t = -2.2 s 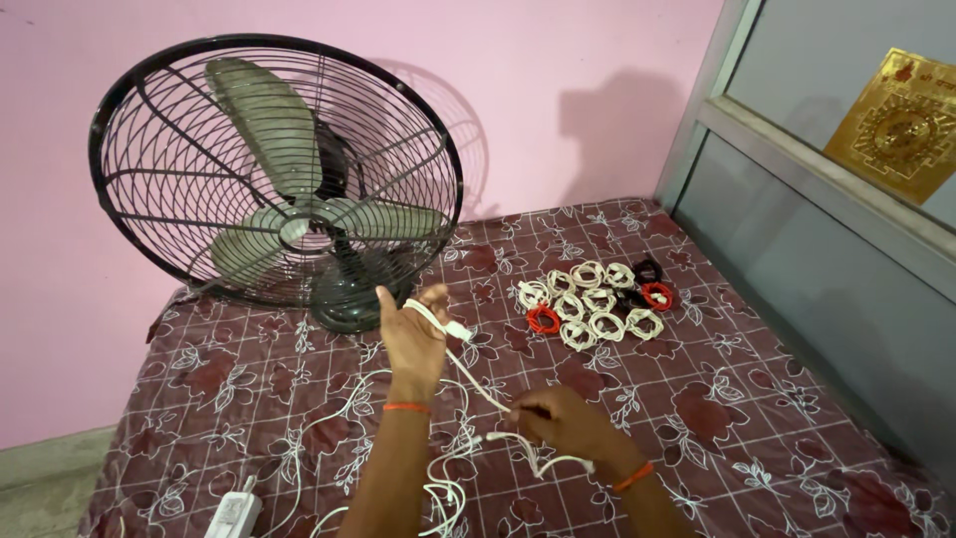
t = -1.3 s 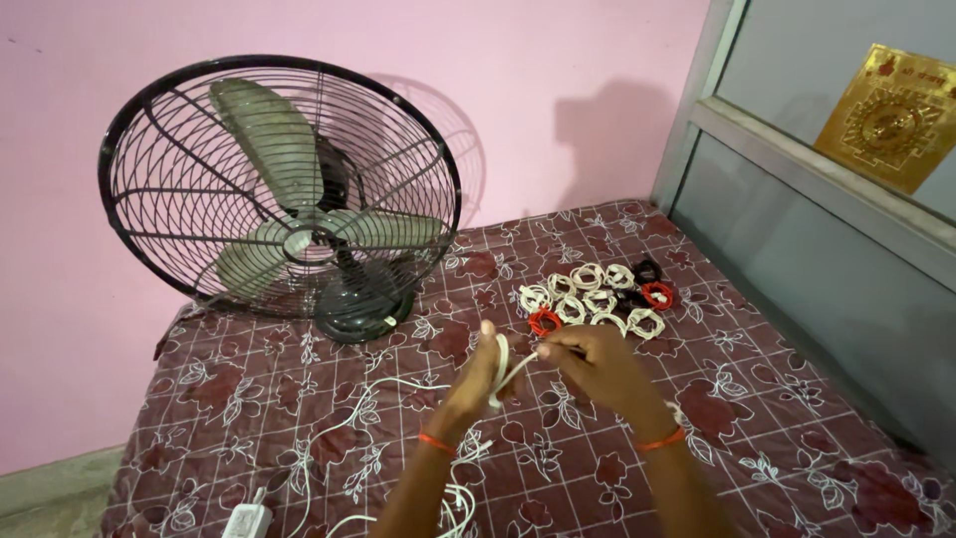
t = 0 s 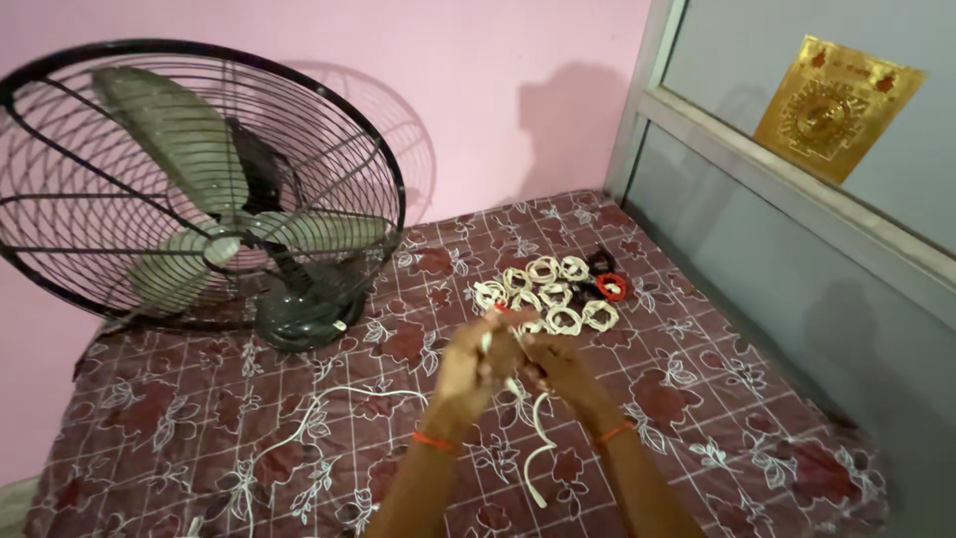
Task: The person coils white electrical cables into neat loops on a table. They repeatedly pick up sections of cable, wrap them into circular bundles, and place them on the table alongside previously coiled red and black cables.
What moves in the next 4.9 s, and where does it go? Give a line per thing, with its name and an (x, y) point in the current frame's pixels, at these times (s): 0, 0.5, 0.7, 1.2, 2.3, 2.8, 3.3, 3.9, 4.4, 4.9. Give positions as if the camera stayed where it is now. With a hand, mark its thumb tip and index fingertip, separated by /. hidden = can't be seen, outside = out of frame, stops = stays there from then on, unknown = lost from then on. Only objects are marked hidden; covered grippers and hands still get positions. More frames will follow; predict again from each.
white cable: (508, 366) (482, 332) (466, 340) (464, 349) (508, 402) (509, 401) (494, 421) (482, 409) (445, 377) (425, 381)
left hand: (493, 315)/(524, 323) (428, 280)/(461, 272) (410, 289)/(439, 282) (441, 303)/(456, 295) (493, 355)/(531, 391) (520, 400)/(531, 428) (506, 390)/(530, 429) (480, 384)/(500, 415) (403, 347)/(434, 356) (377, 350)/(410, 340)
right hand: (526, 341)/(524, 371) (511, 370)/(527, 386) (501, 385)/(508, 393) (499, 394)/(506, 392) (514, 372)/(522, 373) (498, 359)/(520, 376) (485, 356)/(500, 370) (489, 353)/(481, 379) (487, 392)/(483, 419) (455, 421)/(469, 444)

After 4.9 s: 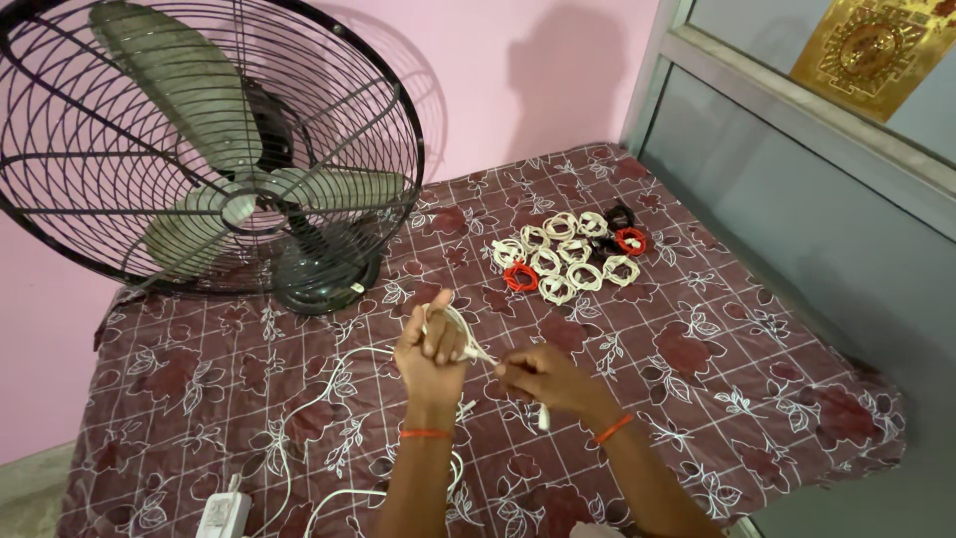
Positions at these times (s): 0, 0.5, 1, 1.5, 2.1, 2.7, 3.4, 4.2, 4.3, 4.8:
white cable: (463, 333) (498, 324) (512, 334) (507, 332) (519, 350) (534, 354) (545, 369) (535, 329) (534, 334) (528, 351)
left hand: (415, 305)/(447, 293) (485, 319)/(512, 345) (493, 341)/(522, 347) (494, 320)/(511, 333) (509, 331)/(511, 325) (525, 332)/(533, 337) (531, 341)/(538, 343) (528, 319)/(529, 324) (526, 319)/(521, 325) (513, 341)/(517, 341)
right hand: (494, 372)/(507, 393) (509, 326)/(477, 297) (523, 333)/(505, 323) (516, 322)/(502, 315) (520, 320)/(509, 313) (543, 322)/(532, 315) (550, 367)/(541, 366) (538, 338)/(531, 342) (546, 330)/(546, 344) (548, 348)/(545, 357)

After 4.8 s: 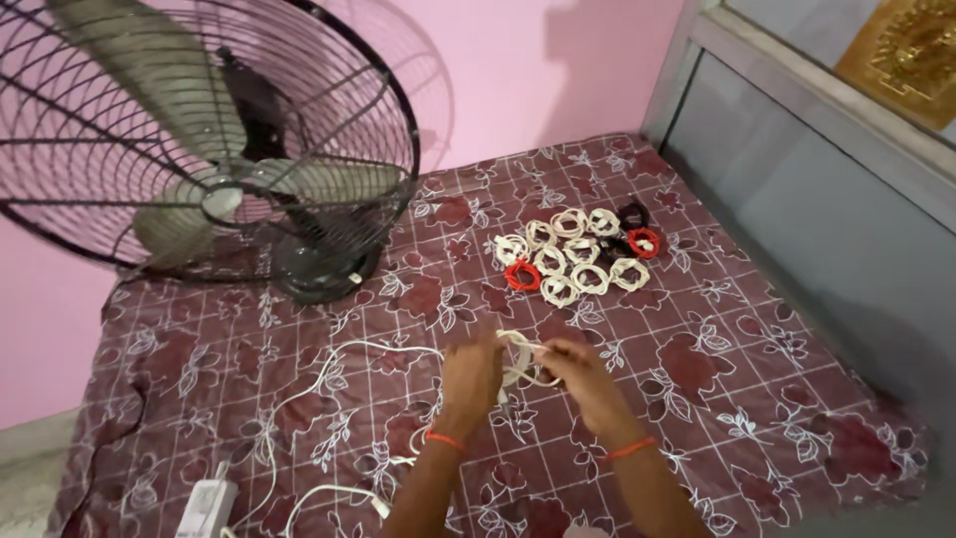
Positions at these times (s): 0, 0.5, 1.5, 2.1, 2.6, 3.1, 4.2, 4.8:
white cable: (515, 360) (540, 385) (536, 371) (508, 346) (504, 369) (523, 366) (540, 391) (551, 376)
left hand: (499, 348)/(505, 349) (526, 377)/(533, 356) (526, 355)/(531, 347) (490, 338)/(490, 332) (497, 349)/(496, 339) (511, 342)/(505, 341) (531, 380)/(528, 362) (532, 355)/(537, 333)
right hand: (536, 358)/(533, 368) (551, 339)/(550, 337) (541, 356)/(530, 365) (510, 364)/(505, 351) (506, 366)/(504, 376) (548, 337)/(552, 358) (544, 336)/(546, 355) (548, 348)/(531, 359)

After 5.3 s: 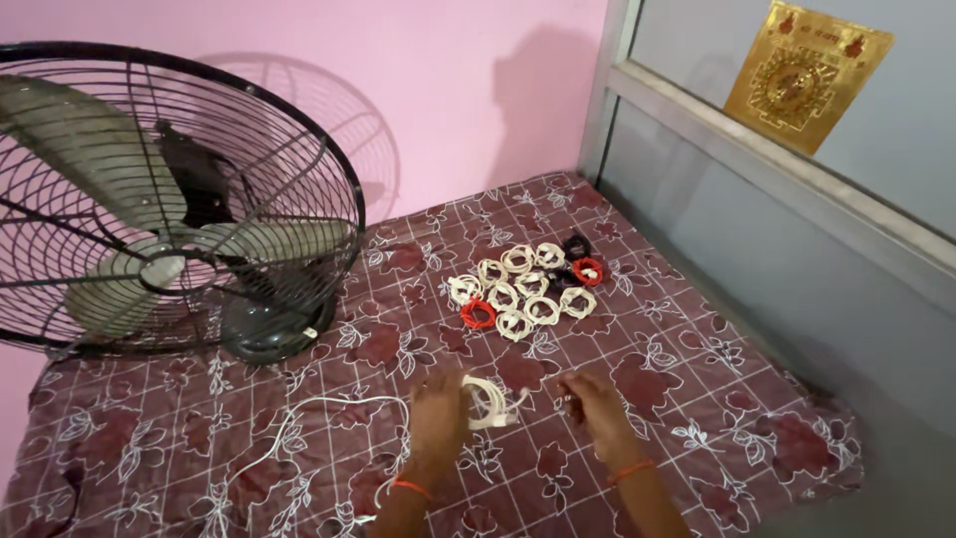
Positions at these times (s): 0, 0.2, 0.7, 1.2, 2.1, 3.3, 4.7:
white cable: (487, 403) (492, 396) (479, 384) (475, 410) (456, 422) (472, 445) (445, 410)
left hand: (466, 388)/(464, 369) (471, 385)/(461, 372) (470, 383)/(460, 382) (474, 387)/(464, 392) (442, 402)/(438, 402) (461, 436)/(461, 419) (436, 405)/(423, 403)
right hand: (564, 375)/(555, 384) (516, 388)/(512, 397) (476, 406)/(477, 400) (475, 408)/(481, 400) (474, 399)/(475, 420) (464, 393)/(469, 401) (444, 426)/(439, 416)

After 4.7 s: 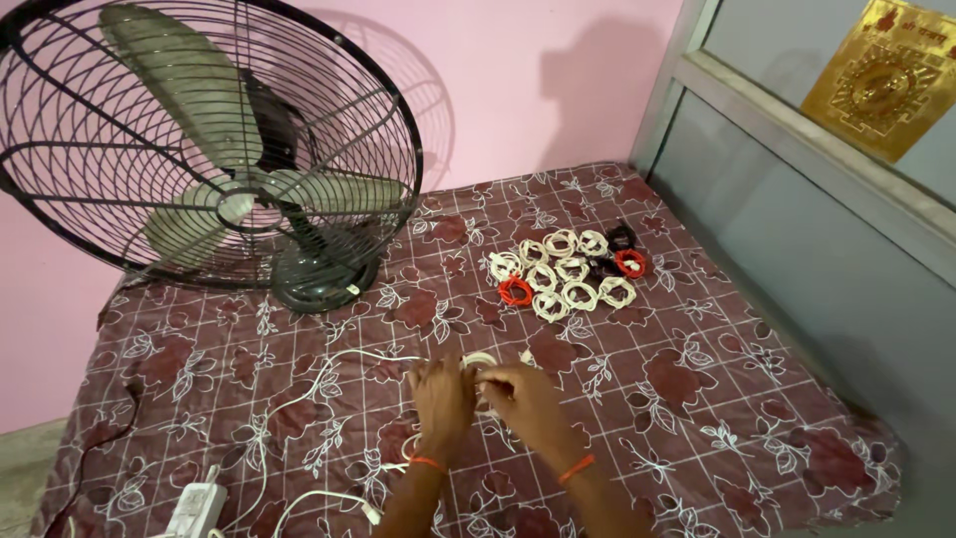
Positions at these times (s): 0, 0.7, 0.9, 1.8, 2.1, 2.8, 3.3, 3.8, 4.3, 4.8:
white cable: (481, 371) (490, 388) (485, 395) (502, 422) (500, 426) (495, 394) (492, 379) (499, 396) (500, 395) (495, 402)
left hand: (471, 366)/(458, 364) (496, 368)/(487, 364) (485, 372)/(484, 368) (492, 411)/(498, 394) (495, 415)/(496, 408) (488, 377)/(480, 360) (488, 371)/(480, 364) (492, 392)/(497, 395) (484, 384)/(487, 393) (485, 391)/(496, 394)
right hand: (481, 384)/(477, 374) (502, 381)/(498, 387) (500, 379)/(512, 393) (504, 381)/(499, 398) (507, 374)/(505, 384) (502, 378)/(502, 395) (502, 377)/(508, 366) (511, 380)/(511, 372) (518, 378)/(511, 368) (507, 381)/(505, 388)

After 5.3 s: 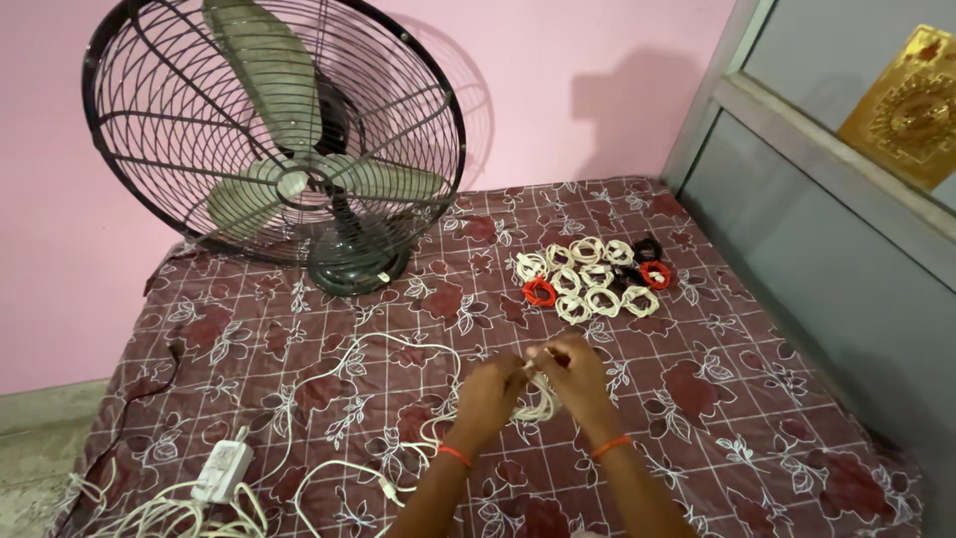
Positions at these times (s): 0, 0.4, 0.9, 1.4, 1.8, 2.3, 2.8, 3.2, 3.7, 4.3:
white cable: (535, 395) (525, 379) (515, 378) (510, 386) (519, 391) (518, 390) (533, 386) (542, 395) (533, 385) (536, 375)
left hand: (529, 373)/(524, 369) (512, 367)/(509, 364) (506, 359)/(502, 363) (503, 364)/(503, 375) (516, 365)/(510, 371) (506, 361)/(515, 371) (526, 383)/(521, 375) (544, 393)/(528, 388) (530, 375)/(521, 370) (524, 377)/(518, 371)
right hand: (532, 351)/(543, 355) (518, 386)/(526, 369) (528, 375)/(530, 359) (515, 382)/(523, 370) (515, 388)/(518, 368) (534, 374)/(534, 372) (537, 364)/(542, 364) (546, 366)/(548, 366) (557, 366)/(540, 373) (546, 369)/(540, 352)

